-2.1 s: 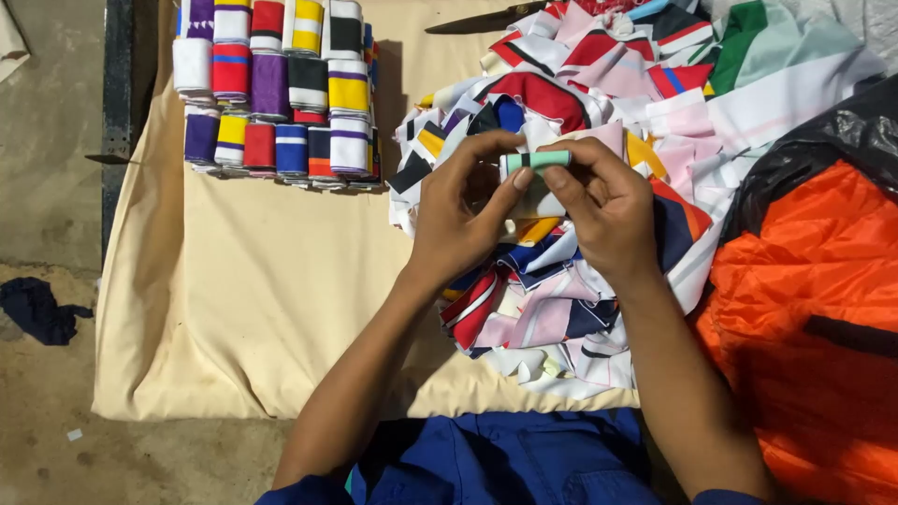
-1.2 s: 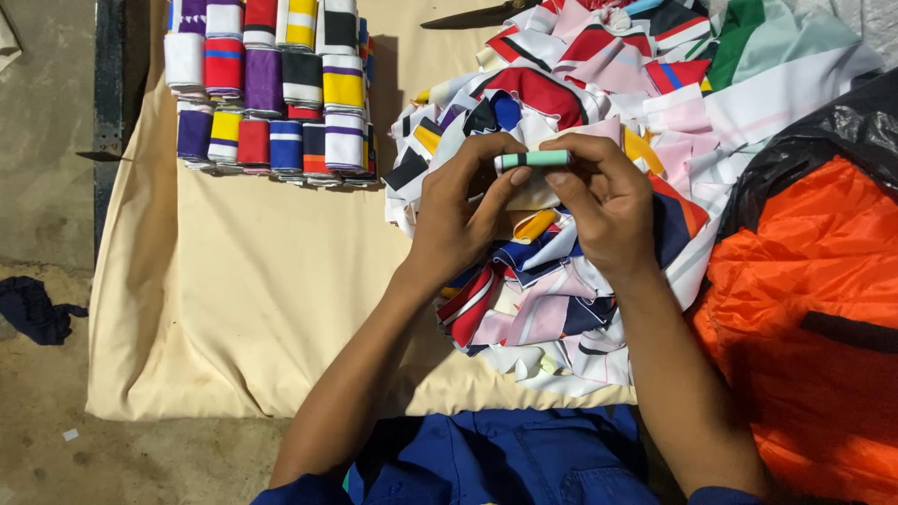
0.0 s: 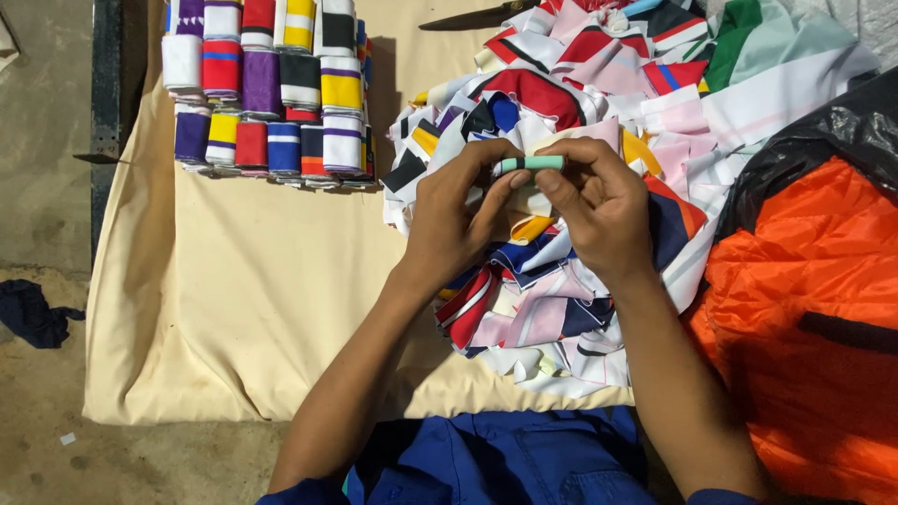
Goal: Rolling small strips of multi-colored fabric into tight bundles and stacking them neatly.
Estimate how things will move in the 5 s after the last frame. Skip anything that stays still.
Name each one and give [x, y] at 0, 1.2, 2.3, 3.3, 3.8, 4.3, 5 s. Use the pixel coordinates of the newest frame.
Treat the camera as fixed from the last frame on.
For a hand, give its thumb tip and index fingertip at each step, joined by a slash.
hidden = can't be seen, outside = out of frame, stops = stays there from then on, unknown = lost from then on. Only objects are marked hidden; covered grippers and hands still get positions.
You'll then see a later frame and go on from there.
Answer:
mint green fabric roll with black stripe: [530, 164] [527, 162] [522, 162] [543, 165] [532, 167] [411, 148] [302, 136]
left hand: [518, 176]/[518, 147] [516, 171]/[519, 141] [516, 173]/[510, 130] [521, 184]/[524, 145] [520, 188]/[522, 161] [367, 195]/[373, 199] [306, 170]/[268, 154]
right hand: [545, 173]/[544, 149] [543, 178]/[551, 129] [551, 166]/[548, 144] [566, 154]/[566, 113] [554, 162]/[560, 128] [429, 133]/[437, 119] [298, 115]/[301, 104]

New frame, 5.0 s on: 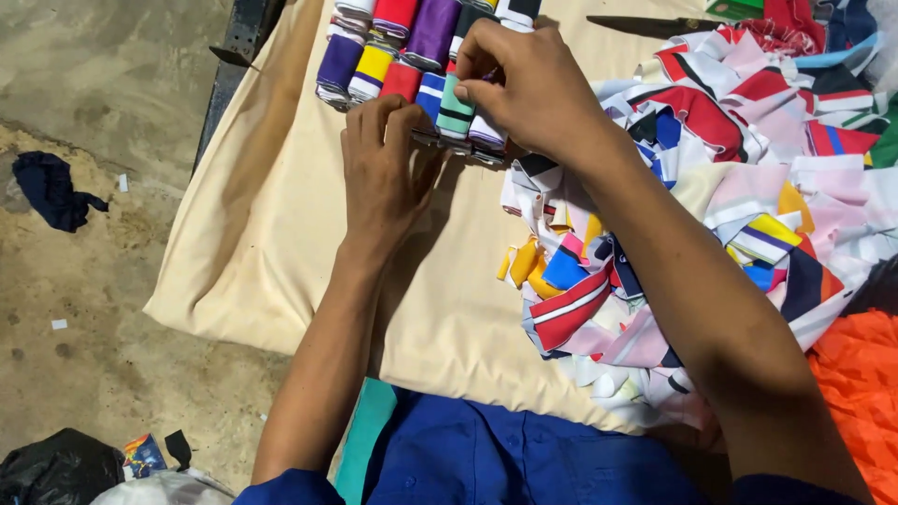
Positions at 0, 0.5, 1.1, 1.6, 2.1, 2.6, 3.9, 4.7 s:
yellow and cream fabric strip: [666, 247] [666, 247] [666, 247] [686, 195] [740, 188] [776, 199] [815, 237] [698, 249]
left hand: [445, 142]/[420, 117] [434, 137]/[439, 114] [439, 146]/[469, 98] [681, 233]/[684, 153] [713, 213]/[709, 206] [717, 229]/[734, 228] [724, 241]/[759, 208] [683, 138]/[676, 124]
right hand: [457, 86]/[466, 76] [465, 86]/[466, 86] [686, 95]/[664, 94] [690, 190]/[690, 178] [756, 169]/[762, 163] [798, 187]/[787, 203] [869, 248]/[802, 203] [632, 307]/[596, 284]

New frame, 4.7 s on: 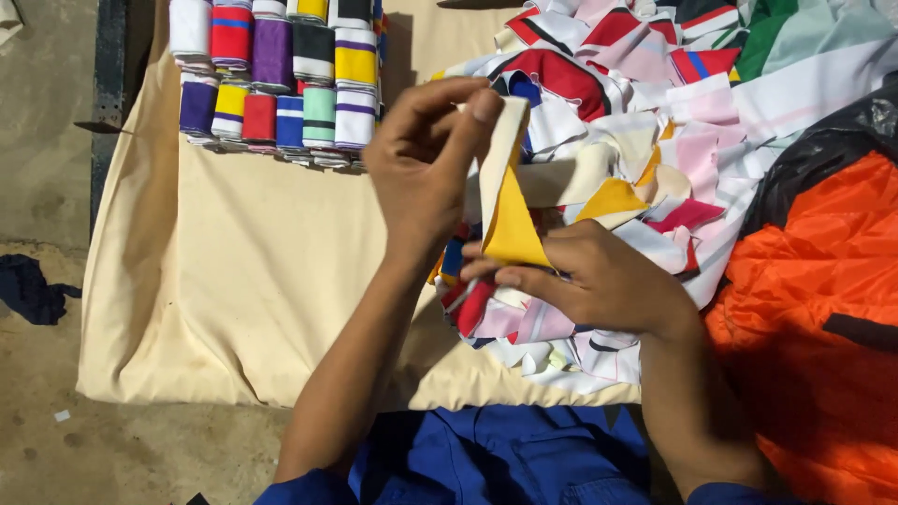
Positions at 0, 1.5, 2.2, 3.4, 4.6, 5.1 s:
yellow and cream fabric strip: [511, 213] [674, 208] [575, 160] [570, 153] [569, 150] [558, 153]
left hand: [486, 102]/[482, 89] [568, 169]/[604, 155] [553, 185]/[563, 164] [538, 166]/[546, 155] [539, 164]/[549, 161] [540, 165]/[543, 153]
right hand: [499, 284]/[467, 267] [733, 188]/[650, 133] [612, 120]/[598, 187] [566, 168]/[588, 164] [564, 156]/[555, 163] [558, 173]/[559, 156]

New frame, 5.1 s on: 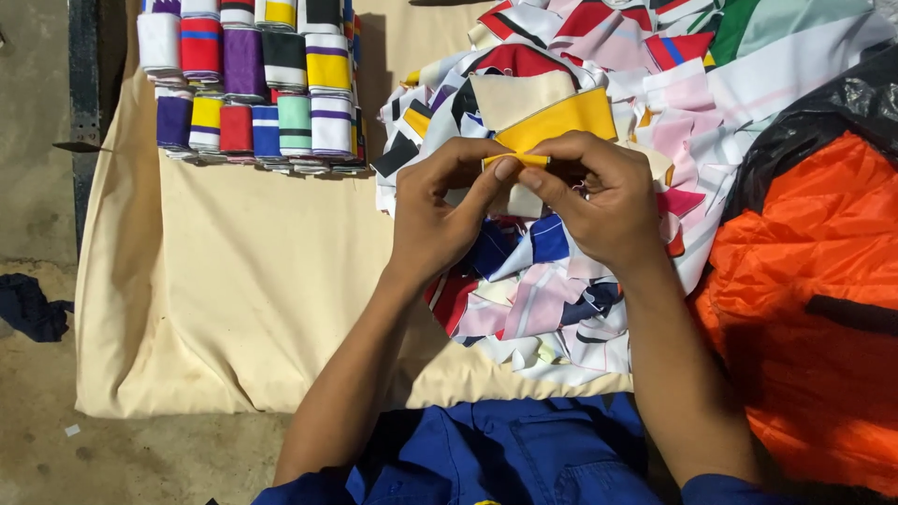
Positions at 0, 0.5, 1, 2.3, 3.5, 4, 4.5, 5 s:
yellow and cream fabric strip: [528, 151] [532, 152] [526, 156] [529, 156] [526, 149] [524, 160] [525, 172] [525, 163]
left hand: [512, 163]/[514, 152] [501, 165]/[513, 145] [474, 159]/[512, 157] [508, 159]/[516, 147] [509, 163]/[510, 145] [498, 170]/[508, 147] [495, 182]/[520, 172] [509, 176]/[507, 137]
right hand: [532, 170]/[532, 153] [547, 170]/[544, 155] [551, 170]/[539, 171] [525, 158]/[526, 155] [528, 167]/[531, 153] [541, 167]/[536, 151] [563, 174]/[544, 174] [542, 172]/[543, 153]

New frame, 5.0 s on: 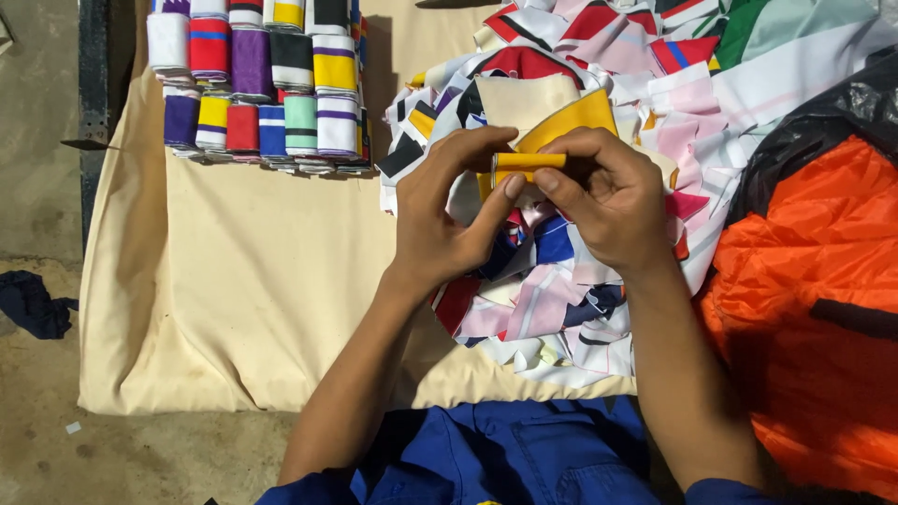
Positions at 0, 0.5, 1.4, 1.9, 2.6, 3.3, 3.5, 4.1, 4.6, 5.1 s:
left hand: [515, 172]/[513, 133] [512, 170]/[518, 155] [511, 156]/[499, 114] [506, 155]/[507, 134] [491, 159]/[515, 142] [511, 159]/[515, 138] [507, 156]/[512, 133] [503, 159]/[509, 138] [502, 165]/[516, 138] [492, 156]/[512, 133]
right hand: [547, 170]/[548, 151] [546, 172]/[547, 150] [548, 162]/[542, 125] [537, 160]/[536, 147] [554, 164]/[537, 156] [540, 154]/[536, 139] [541, 155]/[537, 142] [537, 163]/[540, 144] [545, 165]/[544, 146] [558, 167]/[548, 150]

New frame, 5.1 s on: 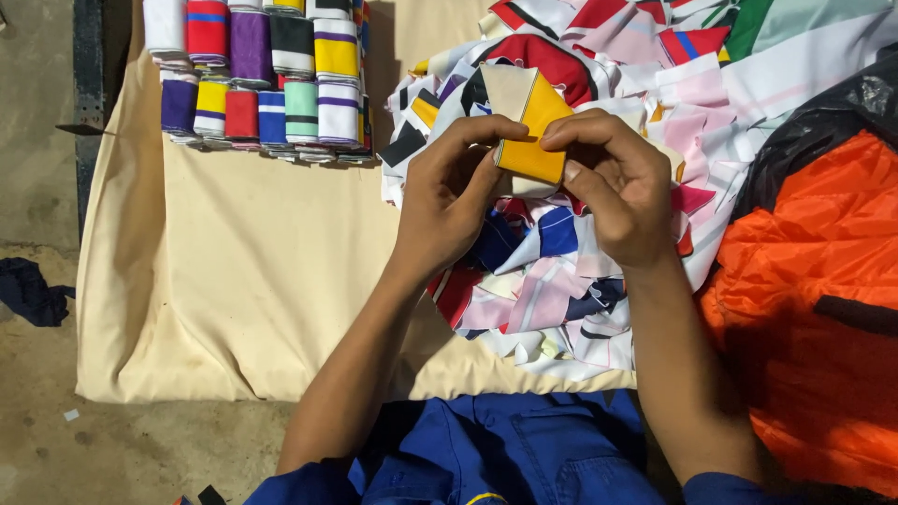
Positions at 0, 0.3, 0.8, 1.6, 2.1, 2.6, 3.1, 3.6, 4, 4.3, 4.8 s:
left hand: [498, 150]/[519, 127] [490, 146]/[518, 127] [518, 158]/[514, 116] [518, 157]/[519, 129] [513, 155]/[516, 132] [510, 150]/[519, 127] [508, 160]/[518, 135] [499, 161]/[521, 142] [516, 158]/[525, 142] stops
right hand: [565, 163]/[555, 145] [571, 166]/[548, 139] [547, 156]/[546, 135] [544, 156]/[540, 140] [541, 161]/[534, 148] [542, 161]/[543, 142] [548, 159]/[547, 139] [553, 165]/[551, 145] [579, 165]/[556, 119] [543, 161]/[542, 137] [543, 162]/[546, 142]

